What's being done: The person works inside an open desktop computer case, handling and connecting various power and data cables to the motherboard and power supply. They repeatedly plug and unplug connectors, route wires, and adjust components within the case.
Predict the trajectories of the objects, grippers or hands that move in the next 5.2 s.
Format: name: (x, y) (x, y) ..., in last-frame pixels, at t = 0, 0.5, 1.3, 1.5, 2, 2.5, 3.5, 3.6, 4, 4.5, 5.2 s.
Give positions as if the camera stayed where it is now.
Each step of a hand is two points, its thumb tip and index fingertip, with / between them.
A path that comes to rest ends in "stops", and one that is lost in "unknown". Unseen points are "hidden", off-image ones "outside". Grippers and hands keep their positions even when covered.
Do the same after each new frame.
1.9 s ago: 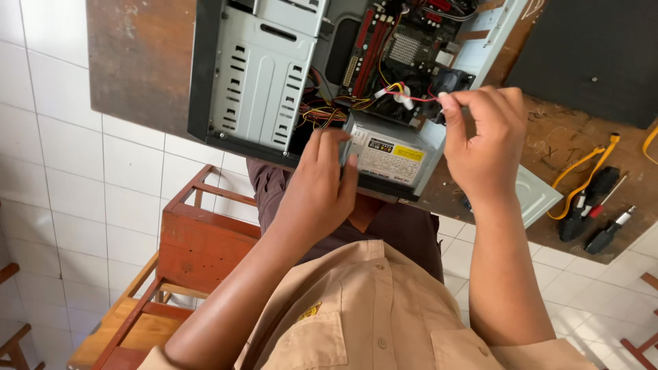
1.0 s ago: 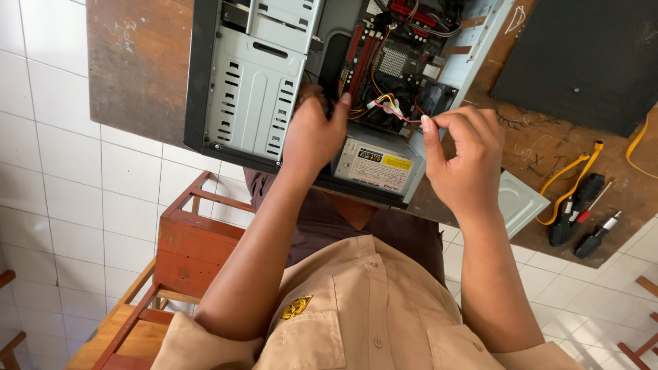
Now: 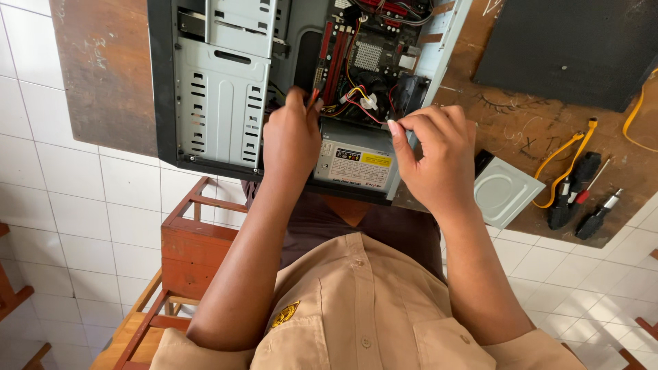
red, yellow and black power cable with connectors: (364, 103) (366, 107) (368, 106) (371, 105) (373, 106) (375, 106) (378, 109) (380, 109) (378, 111) (381, 123) (346, 130)
multicolored power supply wire bundle: (314, 102) (311, 89) (313, 92) (313, 89) (318, 90) (318, 89) (317, 91) (317, 91) (317, 91) (305, 101) (279, 121)
left hand: (318, 106)/(304, 101) (316, 83)/(308, 92) (317, 88)/(306, 90) (315, 91)/(307, 89) (317, 91)/(313, 99) (319, 88)/(312, 98) (319, 95)/(311, 101) (321, 90)/(311, 94) (320, 90)/(311, 92) (336, 115)/(336, 99) (344, 142)/(333, 122)
right hand: (391, 121)/(400, 132) (391, 133)/(403, 143) (393, 137)/(405, 147) (395, 138)/(406, 147) (397, 138)/(407, 146) (399, 138)/(407, 146) (397, 139)/(408, 147) (398, 139)/(408, 149) (397, 141)/(406, 148) (411, 146)/(403, 150) (377, 155)/(380, 149)

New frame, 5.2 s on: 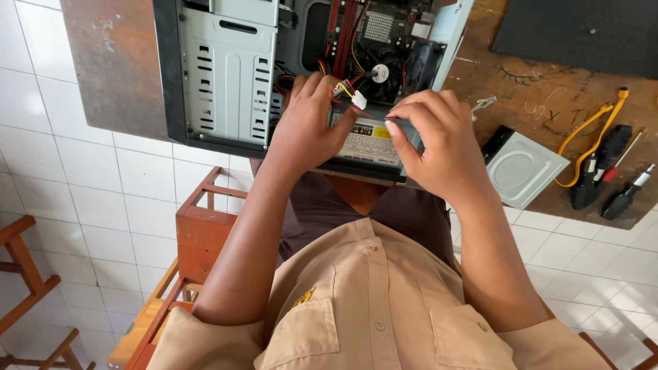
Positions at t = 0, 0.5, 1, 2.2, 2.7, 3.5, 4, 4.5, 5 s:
red, yellow and black power cable with connectors: (356, 100) (393, 121) (383, 126) (384, 100) (353, 57) (323, 69) (342, 78) (358, 67) (351, 101)
multicolored power supply wire bundle: (287, 80) (287, 80) (287, 80) (313, 81) hidden hidden hidden hidden (300, 88)
left hand: (353, 114)/(342, 93) (381, 135)/(374, 100) (334, 169)/(322, 152) (291, 104)/(303, 95) (330, 94)/(325, 60) (316, 72)/(321, 67) (322, 98)/(331, 92) (328, 87)/(332, 67) (293, 118)/(288, 109)
right hand: (388, 124)/(392, 118) (381, 128)/(364, 89) (370, 131)/(374, 112) (367, 107)/(375, 95) (344, 60)/(359, 65) (497, 8)/outside (377, 66)/(385, 54) (398, 51)/(407, 48) (394, 107)/(405, 101)

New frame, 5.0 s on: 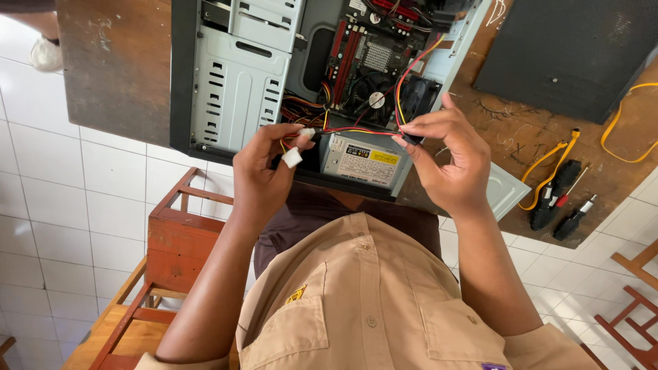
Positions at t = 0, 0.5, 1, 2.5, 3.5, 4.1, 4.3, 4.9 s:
red, yellow and black power cable with connectors: (360, 129) (359, 138) (351, 144) (357, 145) (386, 184) (376, 200) (380, 203) (381, 204)
left hand: (303, 140)/(299, 131) (307, 148)/(304, 127) (294, 142)/(294, 125) (306, 153)/(309, 130) (416, 160)/(418, 158) (396, 158)/(386, 163) (382, 178)/(431, 181) (398, 191)/(407, 174)
right hand: (398, 139)/(409, 135) (391, 152)/(399, 146) (379, 166)/(388, 160) (379, 167)/(385, 155) (381, 206)/(378, 193) (377, 218)/(375, 207) (380, 217)/(377, 208) (380, 204)/(378, 201)

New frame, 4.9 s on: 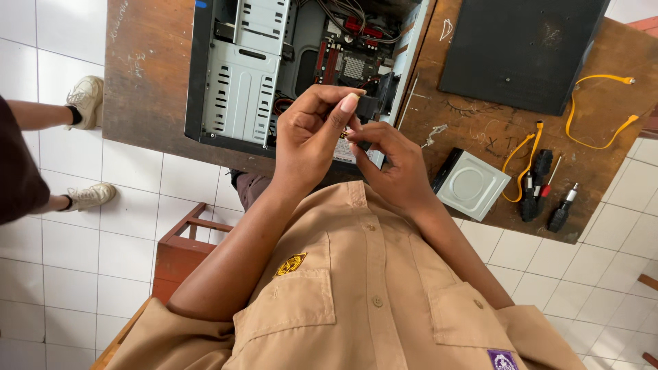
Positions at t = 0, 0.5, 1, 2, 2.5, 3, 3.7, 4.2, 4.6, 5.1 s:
red, yellow and black power cable with connectors: (347, 131) (346, 132) (330, 125) (350, 110) (345, 116) (357, 129) (375, 99) (380, 85) (381, 66) (367, 62)
left hand: (351, 101)/(358, 90) (337, 90)/(335, 100) (298, 73)/(303, 84) (303, 127)/(293, 104) (293, 121)/(300, 112) (301, 94)/(309, 95) (334, 38)/(325, 55) (375, 79)/(370, 64) (379, 84)/(372, 82) (365, 80)/(359, 85)
right hand: (351, 145)/(348, 138) (355, 147)/(353, 139) (347, 148)/(345, 143) (364, 118)/(378, 106) (366, 121)/(381, 105) (382, 145)/(374, 105) (409, 103)/(405, 102) (399, 80)/(399, 78) (384, 60)/(382, 60) (402, 24)/(391, 29)

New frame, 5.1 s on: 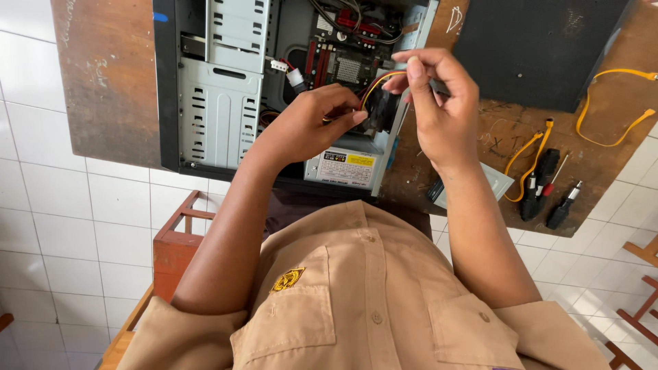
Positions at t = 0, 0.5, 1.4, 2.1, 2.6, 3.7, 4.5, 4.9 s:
red, yellow and black power cable with connectors: (366, 99) (355, 107) (337, 102) (320, 111) (383, 79) (377, 88) (378, 109) (389, 112)
multicolored power supply wire bundle: hidden hidden hidden hidden hidden (302, 100) (284, 125) (284, 125)
left hand: (364, 116)/(357, 117) (357, 116)/(353, 119) (350, 115)/(337, 118) (341, 92)/(324, 96) (371, 96)/(369, 51) (312, 108)/(299, 105) (287, 148)/(297, 160) (339, 182)/(298, 160)
right hand: (410, 64)/(396, 65) (411, 103)/(427, 65) (446, 170)/(450, 147) (403, 168)/(405, 146) (359, 87)/(344, 92) (381, 72)/(365, 76) (380, 103)/(366, 100) (389, 112)/(375, 107)

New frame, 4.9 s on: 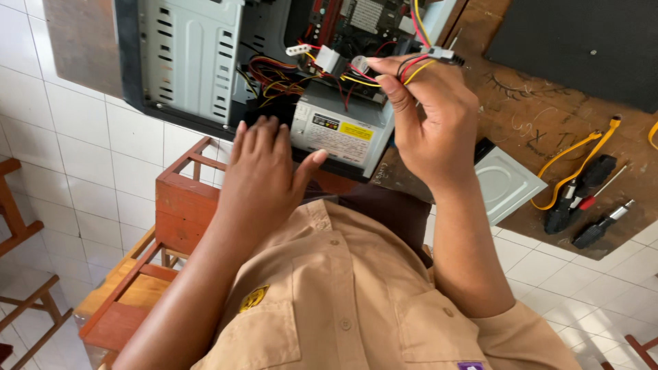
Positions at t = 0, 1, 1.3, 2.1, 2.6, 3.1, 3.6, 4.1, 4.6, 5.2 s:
red, yellow and black power cable with connectors: (389, 76) (412, 84) (392, 69) (342, 17) (316, 89) (329, 106) (349, 105) (358, 81) (381, 73) (377, 74)
multicolored power supply wire bundle: (275, 79) (275, 79) (275, 79) (286, 63) (285, 54) (285, 53) (307, 64) (302, 65) (312, 59) (286, 66)
left hand: (323, 158)/(284, 124) (326, 159)/(268, 140) (304, 153)/(276, 123) (292, 100)/(300, 96) (297, 85)/(292, 97) (288, 95)/(288, 80) (289, 73)/(303, 59) (292, 60)/(301, 59) (292, 64)/(313, 28) (273, 104)/(281, 101)
right hand: (388, 76)/(373, 66) (408, 80)/(397, 65) (385, 65)/(384, 53) (334, 7)/(332, 7) (300, 91)/(294, 85) (314, 109)/(307, 104) (339, 109)/(335, 97) (360, 75)/(356, 71) (382, 63)/(375, 61) (372, 74)/(367, 64)

